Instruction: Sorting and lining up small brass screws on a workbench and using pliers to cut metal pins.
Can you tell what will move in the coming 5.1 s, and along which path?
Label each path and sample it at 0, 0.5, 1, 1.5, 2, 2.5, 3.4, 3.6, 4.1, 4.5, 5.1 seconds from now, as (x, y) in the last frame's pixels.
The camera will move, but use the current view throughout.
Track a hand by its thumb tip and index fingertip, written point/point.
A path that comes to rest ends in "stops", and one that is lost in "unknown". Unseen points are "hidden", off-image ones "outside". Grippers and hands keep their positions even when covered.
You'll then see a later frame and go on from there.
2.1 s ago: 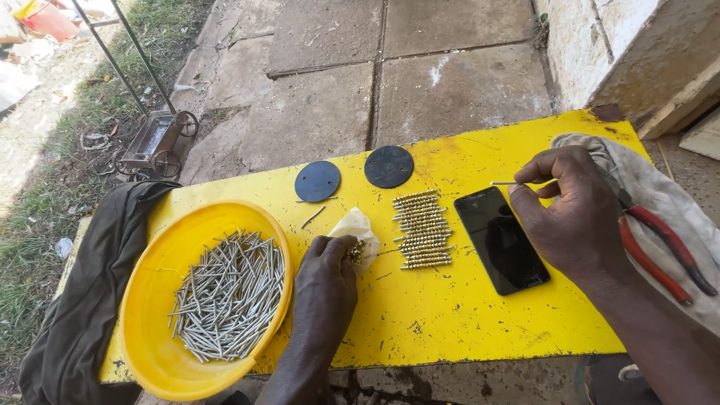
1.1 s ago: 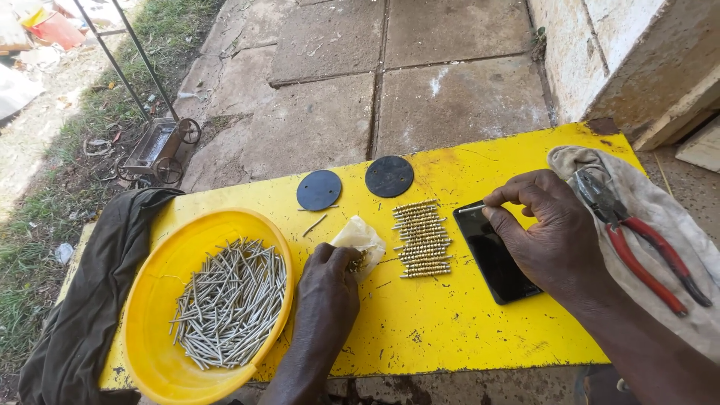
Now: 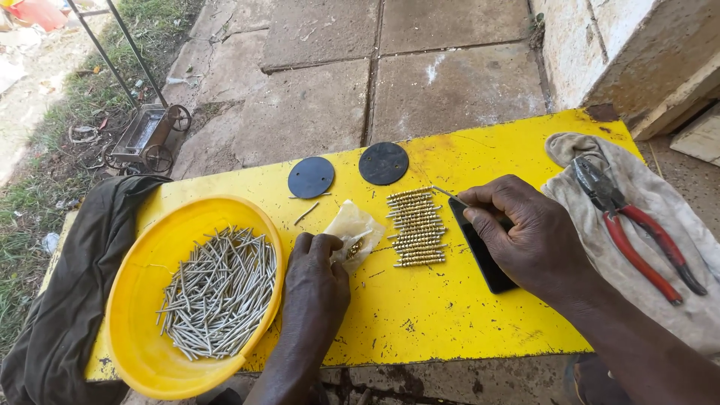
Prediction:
thin metal pin: (452, 197) (449, 198) (426, 243) (423, 242) (404, 267) (406, 267) (409, 254) (411, 251) (411, 251) (412, 251) (441, 219)
left hand: (337, 261)/(340, 245) (343, 253)/(349, 246) (374, 258)/(371, 249) (366, 258)/(361, 249) (374, 259)/(363, 252) (383, 264)/(373, 259) (349, 249)/(355, 239) (353, 252)/(357, 237) (356, 254)/(357, 243) stops
right hand: (470, 211)/(463, 195) (467, 213)/(461, 198) (446, 243)/(445, 237) (447, 250)/(444, 245) (428, 278)/(424, 276) (431, 278)/(426, 276) (430, 259)/(431, 257) (432, 259)/(432, 256) (435, 256)/(435, 257) (435, 256)/(436, 258) (458, 231)/(456, 224)

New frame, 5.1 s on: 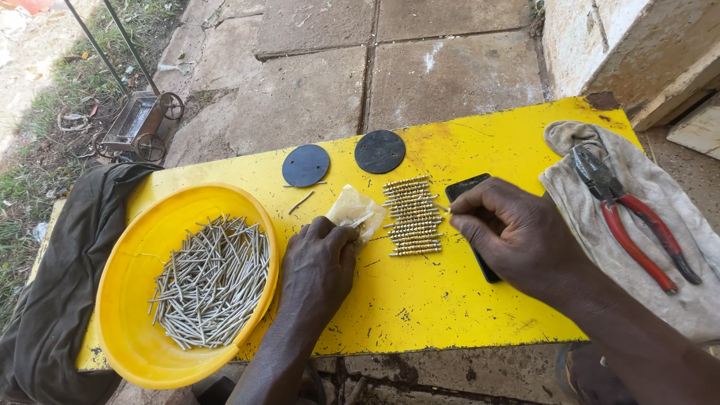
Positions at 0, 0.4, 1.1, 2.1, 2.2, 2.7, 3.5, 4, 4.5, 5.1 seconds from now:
thin metal pin: (440, 208) (476, 174) (404, 244) (398, 260) (397, 260) (405, 241) (404, 244) (417, 231) (413, 234) (403, 245)
left hand: (353, 243)/(357, 234) (349, 238)/(358, 223) (373, 250)/(365, 229) (395, 266)/(397, 257) (391, 265)/(397, 254) (351, 242)/(359, 227) (355, 243)/(361, 228) (357, 237)/(358, 232) (365, 236)/(365, 231) (383, 243)/(382, 237)
right hand: (457, 220)/(455, 214) (489, 196)/(488, 188) (430, 254)/(428, 253) (423, 266)/(421, 263) (423, 266)/(423, 265) (431, 249)/(431, 250) (429, 252)/(430, 255) (443, 240)/(441, 237) (439, 246)/(438, 246) (428, 256)/(427, 256)

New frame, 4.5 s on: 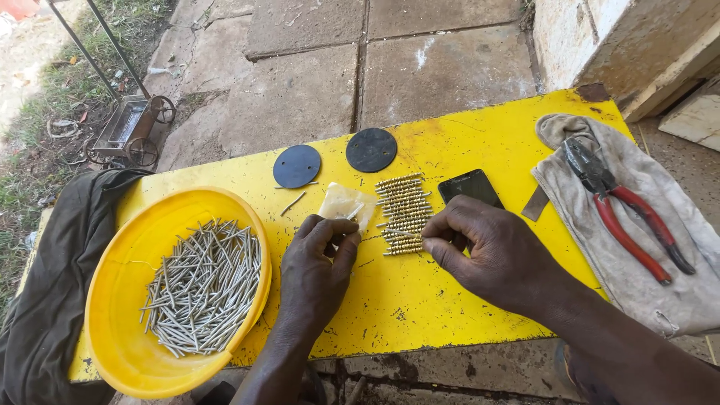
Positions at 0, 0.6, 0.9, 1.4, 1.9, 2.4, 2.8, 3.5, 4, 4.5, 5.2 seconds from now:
thin metal pin: (405, 233) (396, 244) (397, 247) (395, 251) (396, 248) (402, 239) stops
left hand: (357, 236)/(358, 231) (375, 243)/(374, 237) (381, 247)/(375, 243) (389, 257)/(375, 248) (374, 248)/(371, 244) (343, 237)/(350, 224) (348, 239)/(352, 226) (346, 240)/(351, 232) (345, 237)/(348, 229) (346, 238)/(346, 235) (360, 236)/(358, 234)
right hand: (432, 244)/(431, 244) (420, 254)/(420, 255) (419, 256)/(417, 254) (419, 259)/(414, 256) (419, 257)/(419, 255) (427, 249)/(425, 250) stops

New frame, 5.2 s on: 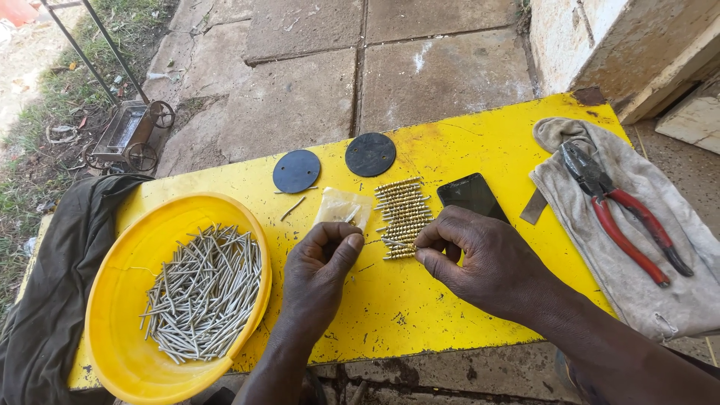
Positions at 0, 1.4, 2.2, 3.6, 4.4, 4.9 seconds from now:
left hand: (359, 239)/(357, 237) (343, 233)/(348, 221) (350, 235)/(352, 227) (378, 250)/(381, 238) (349, 237)/(352, 229) (347, 243)/(347, 225)

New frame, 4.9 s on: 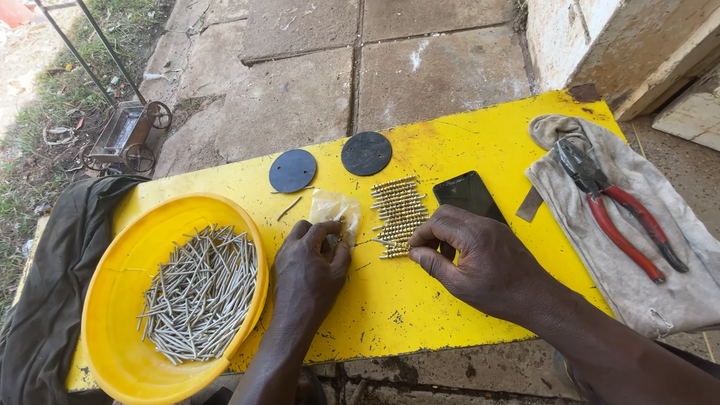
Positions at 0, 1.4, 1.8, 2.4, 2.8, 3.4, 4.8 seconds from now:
thin metal pin: (391, 244) (392, 244) (392, 246) (394, 249) (392, 246) (394, 244) (411, 223)
left hand: (343, 243)/(342, 225) (351, 235)/(351, 230) (368, 245)/(365, 226) (376, 252)/(378, 240) (356, 242)/(354, 226) (341, 233)/(342, 223) (338, 234)/(343, 224)
right hand: (418, 253)/(419, 255) (416, 253)/(418, 253) (417, 255)/(417, 255) (417, 256)/(419, 255) (416, 255)/(418, 255) (419, 252)/(420, 254) (433, 235)/(435, 231)

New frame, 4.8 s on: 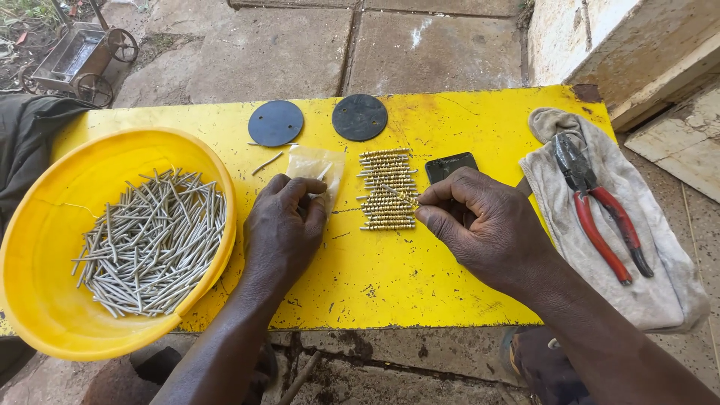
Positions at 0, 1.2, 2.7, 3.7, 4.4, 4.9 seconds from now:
thin metal pin: (401, 196) (393, 199) (390, 203) (385, 214) stops
left hand: (318, 198)/(324, 189) (317, 200)/(321, 194) (341, 195)/(341, 189) (361, 209)/(359, 201) (319, 186)/(321, 178) (321, 201)/(322, 187)
right hand: (422, 211)/(424, 207) (418, 216)/(420, 213) (416, 218)/(416, 216) (410, 226)/(410, 226) stops

